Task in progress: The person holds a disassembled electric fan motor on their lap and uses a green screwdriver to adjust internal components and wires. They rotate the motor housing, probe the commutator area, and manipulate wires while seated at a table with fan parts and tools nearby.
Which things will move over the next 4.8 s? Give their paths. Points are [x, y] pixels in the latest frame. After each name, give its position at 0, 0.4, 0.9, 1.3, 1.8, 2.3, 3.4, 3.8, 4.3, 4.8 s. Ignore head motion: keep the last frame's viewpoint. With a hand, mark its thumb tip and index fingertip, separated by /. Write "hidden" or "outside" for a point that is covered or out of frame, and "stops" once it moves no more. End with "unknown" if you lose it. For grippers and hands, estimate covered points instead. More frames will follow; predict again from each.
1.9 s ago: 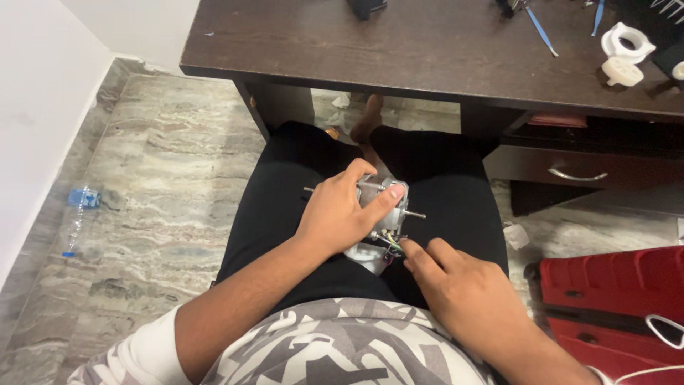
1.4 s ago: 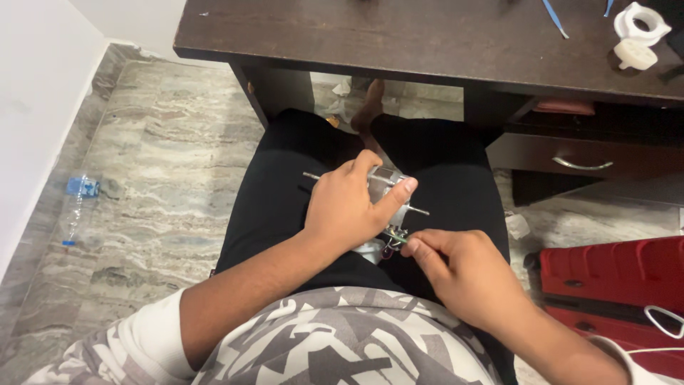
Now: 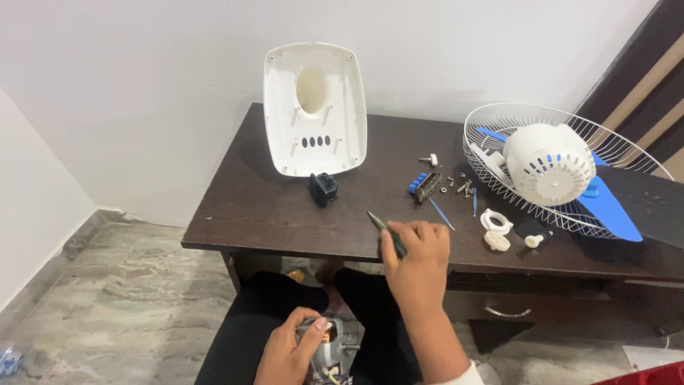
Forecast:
grey fan motor with white bracket and wires: [327, 349] [322, 323] [321, 316] [326, 311] [330, 313] [319, 327] [310, 320] [313, 326] [339, 326] [358, 309]
left hand: [321, 319]/[322, 323] [299, 290]/[308, 303] [284, 289]/[317, 293] [295, 289]/[324, 297] [287, 275]/[307, 303] [292, 288]/[328, 306] [290, 292]/[312, 303] [299, 295]/[316, 306] [330, 317]/[331, 311] [343, 353]/[328, 297]
right hand: [384, 232]/[391, 219] [389, 345]/[381, 322] [322, 368]/[324, 367] [346, 353]/[338, 359] [356, 372]/[341, 361] [353, 361]/[337, 364] [350, 347]/[363, 330] [336, 364]/[332, 339] [350, 377]/[357, 364] [367, 351]/[372, 352]

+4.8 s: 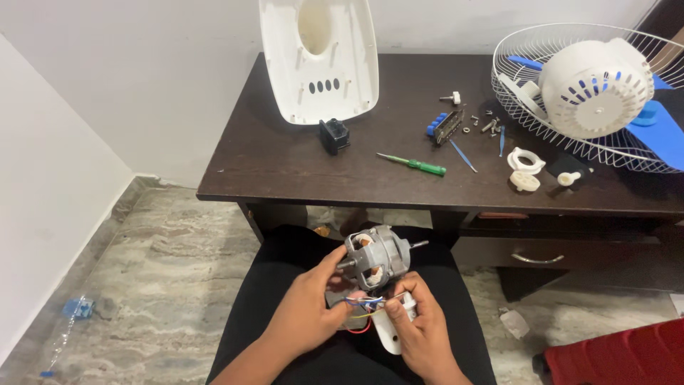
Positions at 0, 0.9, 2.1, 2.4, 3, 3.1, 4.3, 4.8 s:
grey fan motor with white bracket and wires: [376, 260] [401, 277] [360, 269] [357, 254] [360, 260] [360, 257] [361, 260] [353, 258]
left hand: [362, 303]/[345, 249] [328, 307]/[341, 302] [316, 233]/[385, 240] [331, 247]/[365, 251] [358, 296]/[351, 250] [356, 294]/[350, 249] [339, 287]/[341, 249] [327, 282]/[334, 244]
right hand: [387, 300]/[392, 302] [391, 297]/[409, 305] [418, 293]/[398, 295] [389, 280]/[379, 279] [373, 290]/[373, 289] [373, 289]/[373, 288] [347, 330]/[381, 270] [361, 319]/[375, 266]

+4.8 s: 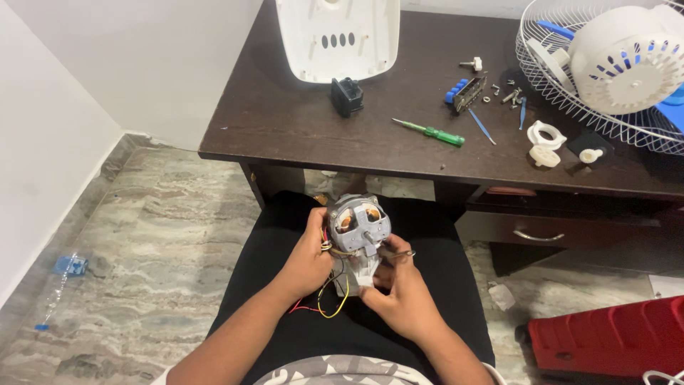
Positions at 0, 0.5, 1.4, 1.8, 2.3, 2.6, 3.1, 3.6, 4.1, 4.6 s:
grey fan motor with white bracket and wires: [358, 228] [356, 219] [353, 216] [351, 218] [348, 219] [344, 221] [346, 223] [355, 231] [354, 228] [356, 234]
left hand: [329, 251]/[339, 213] [342, 245]/[341, 218] [341, 247]/[340, 216] [340, 249]/[335, 204] [345, 248]/[344, 208] [345, 244]/[346, 216] [346, 244]/[348, 218] [357, 255]/[355, 222] [354, 247]/[356, 226] [357, 253]/[357, 231]
right hand: [364, 288]/[380, 237] [376, 276]/[384, 225] [369, 274]/[374, 248] [358, 285]/[377, 235] [352, 289]/[374, 236] [352, 290]/[374, 238] [378, 274]/[370, 245] [357, 280]/[373, 252] [370, 262]/[370, 258] [371, 268]/[371, 266]

